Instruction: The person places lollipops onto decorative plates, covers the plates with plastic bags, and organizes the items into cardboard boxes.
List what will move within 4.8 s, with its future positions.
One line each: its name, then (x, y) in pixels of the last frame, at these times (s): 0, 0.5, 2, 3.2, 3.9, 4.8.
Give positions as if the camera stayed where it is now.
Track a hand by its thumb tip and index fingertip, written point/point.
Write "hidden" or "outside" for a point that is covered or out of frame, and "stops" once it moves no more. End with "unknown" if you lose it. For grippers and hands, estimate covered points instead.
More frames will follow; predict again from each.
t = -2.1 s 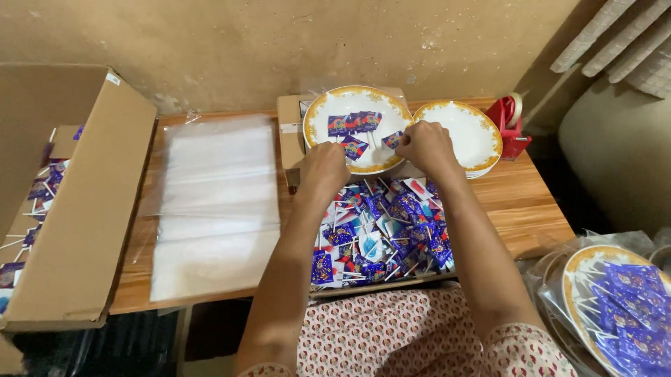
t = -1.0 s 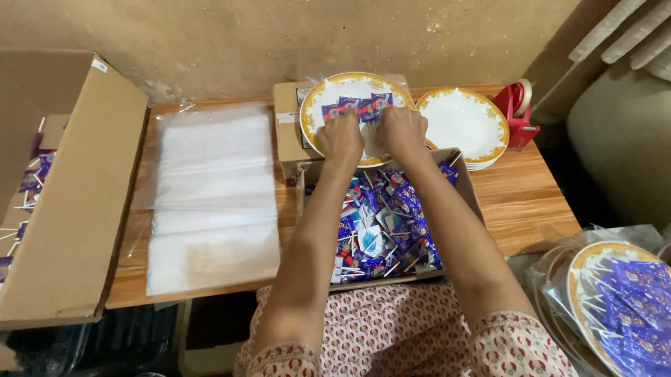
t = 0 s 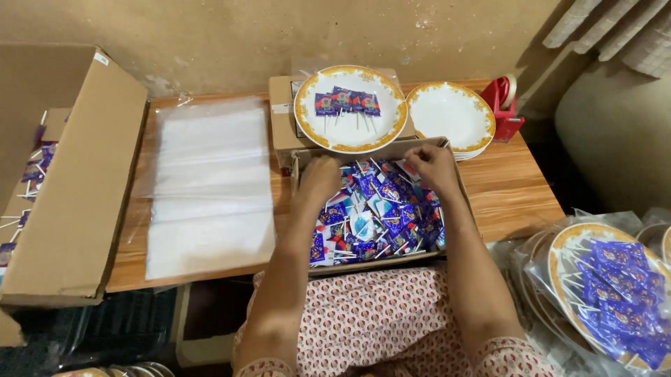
purple wrapped lollipop: hidden hidden (337, 111) (337, 94) stops
left hand: (334, 175)/(337, 175) (342, 171)/(343, 169) (328, 132)/(327, 128) (331, 193)/(337, 188) (355, 189)/(345, 189) (343, 194)/(342, 193)
right hand: (409, 161)/(406, 159) (409, 182)/(410, 180) (379, 117)/(380, 117) (387, 170)/(384, 169) (377, 169)/(380, 169) (411, 174)/(413, 174)

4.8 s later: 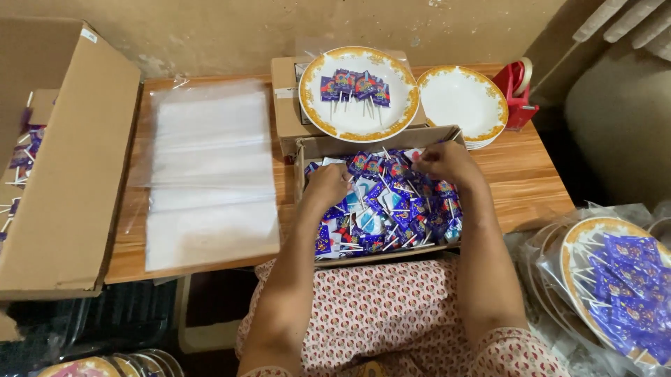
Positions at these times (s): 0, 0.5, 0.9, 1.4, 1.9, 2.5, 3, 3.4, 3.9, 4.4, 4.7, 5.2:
purple wrapped lollipop: (360, 164) (372, 172) (348, 110) (351, 106) (331, 92) stops
purple wrapped lollipop: hidden (413, 178) (388, 110) (392, 91) (395, 82) (387, 93) stops
purple wrapped lollipop: hidden hidden hidden hidden hidden hidden hidden hidden hidden hidden (376, 165) (324, 112)
purple wrapped lollipop: hidden hidden hidden hidden hidden hidden hidden hidden (417, 170) (410, 162) (411, 158) (361, 113)
left hand: (348, 187)/(347, 186) (351, 188)/(352, 186) (337, 129)/(336, 128) (341, 125)/(339, 125) (342, 116)/(342, 113) (343, 108)/(336, 100) (362, 187)/(366, 183) (361, 191)/(363, 184) (368, 185)/(375, 180) (373, 184)/(382, 187) (361, 174)/(364, 176) (314, 138)/(317, 137)
right hand: (418, 167)/(420, 167) (422, 184)/(422, 181) (407, 131)/(412, 128) (404, 108)/(404, 110) (403, 102)/(404, 105) (397, 106)/(401, 105) (423, 185)/(422, 183) (411, 205)/(412, 190) (430, 163)/(431, 158) (428, 178)/(429, 172) (429, 169)/(428, 166) (378, 129)/(381, 128)

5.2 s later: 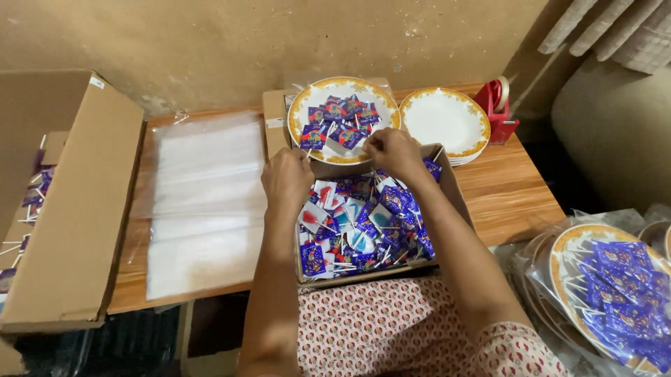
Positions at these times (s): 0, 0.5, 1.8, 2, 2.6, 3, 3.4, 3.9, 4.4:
purple wrapped lollipop: (312, 137) (326, 136) (327, 110) stops
purple wrapped lollipop: (348, 136) (358, 108) stops
purple wrapped lollipop: hidden hidden (354, 208) (355, 207) (352, 199) (350, 188) (347, 184) (345, 196) (349, 187)
left hand: (304, 163)/(307, 161) (315, 159)/(317, 160) (341, 202)/(350, 199) (347, 216)/(352, 214) (320, 203)/(326, 197) (320, 199)/(324, 197) (322, 197)/(326, 196) (323, 198)/(323, 197) (323, 209)/(327, 200)
right hand: (365, 151)/(368, 149) (375, 125)/(375, 125) (403, 173)/(403, 177) (397, 185)/(396, 186) (387, 227)/(380, 210) (405, 176)/(405, 170) (378, 185)/(386, 177) (410, 198)/(409, 192) (408, 194)/(410, 188)

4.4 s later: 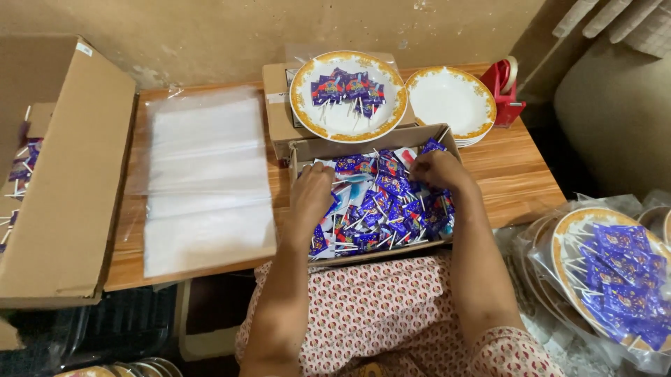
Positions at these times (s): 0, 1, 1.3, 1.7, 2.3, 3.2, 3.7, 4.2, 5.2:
purple wrapped lollipop: (351, 171) (345, 119) (334, 99) (334, 96) (327, 94) stops
purple wrapped lollipop: hidden (385, 105) (390, 91) (383, 94) (376, 91) stops
purple wrapped lollipop: hidden hidden hidden hidden hidden (356, 185) (354, 164) (352, 170) (353, 160)
purple wrapped lollipop: hidden hidden hidden hidden hidden hidden (411, 166) (404, 166) (409, 143)
left hand: (324, 192)/(329, 183) (327, 141)/(329, 141) (332, 136)/(331, 137) (341, 120)/(341, 114) (323, 137)/(325, 129) (355, 204)/(346, 194) (350, 184)/(345, 176) (343, 194)/(341, 190) (332, 188)/(337, 185)
right hand: (411, 179)/(412, 173) (403, 124)/(404, 122) (406, 111)/(404, 110) (392, 113)/(394, 112) (423, 129)/(422, 131) (421, 192)/(425, 179) (418, 171)/(418, 161) (414, 165)/(421, 162) (426, 165)/(422, 166)

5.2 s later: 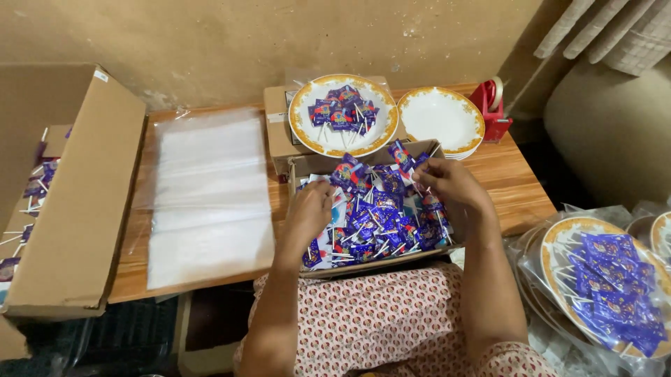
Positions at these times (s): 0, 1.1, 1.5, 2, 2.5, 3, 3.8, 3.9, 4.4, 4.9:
purple wrapped lollipop: (349, 173) (328, 118) (335, 116) (329, 115) (322, 112) stops
purple wrapped lollipop: (402, 156) (360, 106) (358, 109) (358, 101) (351, 102) stops
left hand: (330, 200)/(334, 197) (325, 145)/(326, 145) (332, 136)/(332, 133) (334, 140)/(337, 136) (318, 142)/(318, 141) (337, 230)/(329, 228) (344, 205)/(338, 198) (341, 209)/(337, 200) stops
right hand: (419, 177)/(415, 178) (373, 120)/(373, 121) (366, 122)/(369, 126) (371, 112)/(373, 115) (374, 123)/(379, 124) (396, 179)/(396, 183) (396, 189)/(395, 186) (405, 194)/(408, 193) (402, 204)/(401, 199) (403, 203)/(410, 202)

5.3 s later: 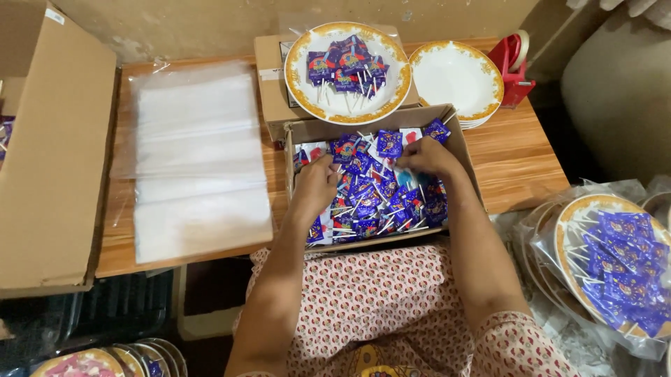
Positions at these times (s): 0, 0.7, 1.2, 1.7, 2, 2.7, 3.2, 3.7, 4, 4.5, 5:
purple wrapped lollipop: (344, 150) (345, 150) (335, 114) (313, 100) (320, 98) (322, 62) (315, 72) stops
purple wrapped lollipop: (390, 146) (396, 145) (394, 99) (352, 81) (364, 64) (368, 66) (358, 64) stops
left hand: (337, 176)/(335, 174) (337, 179)/(339, 176) (331, 153)/(330, 149) (311, 134)/(314, 132) (316, 131)/(321, 128) (342, 86)/(338, 87) (316, 120)/(315, 120) (334, 189)/(338, 185) (343, 197)/(331, 181) (343, 171)/(336, 165) (339, 172)/(338, 155)
right hand: (396, 167)/(400, 166) (412, 162)/(415, 156) (408, 129)/(406, 123) (369, 98)/(368, 98) (376, 79)/(376, 82) (373, 77)/(379, 80) (417, 103)/(415, 100) (423, 171)/(424, 165) (422, 181)/(423, 169) (422, 141)/(420, 129) (409, 139)/(411, 127)

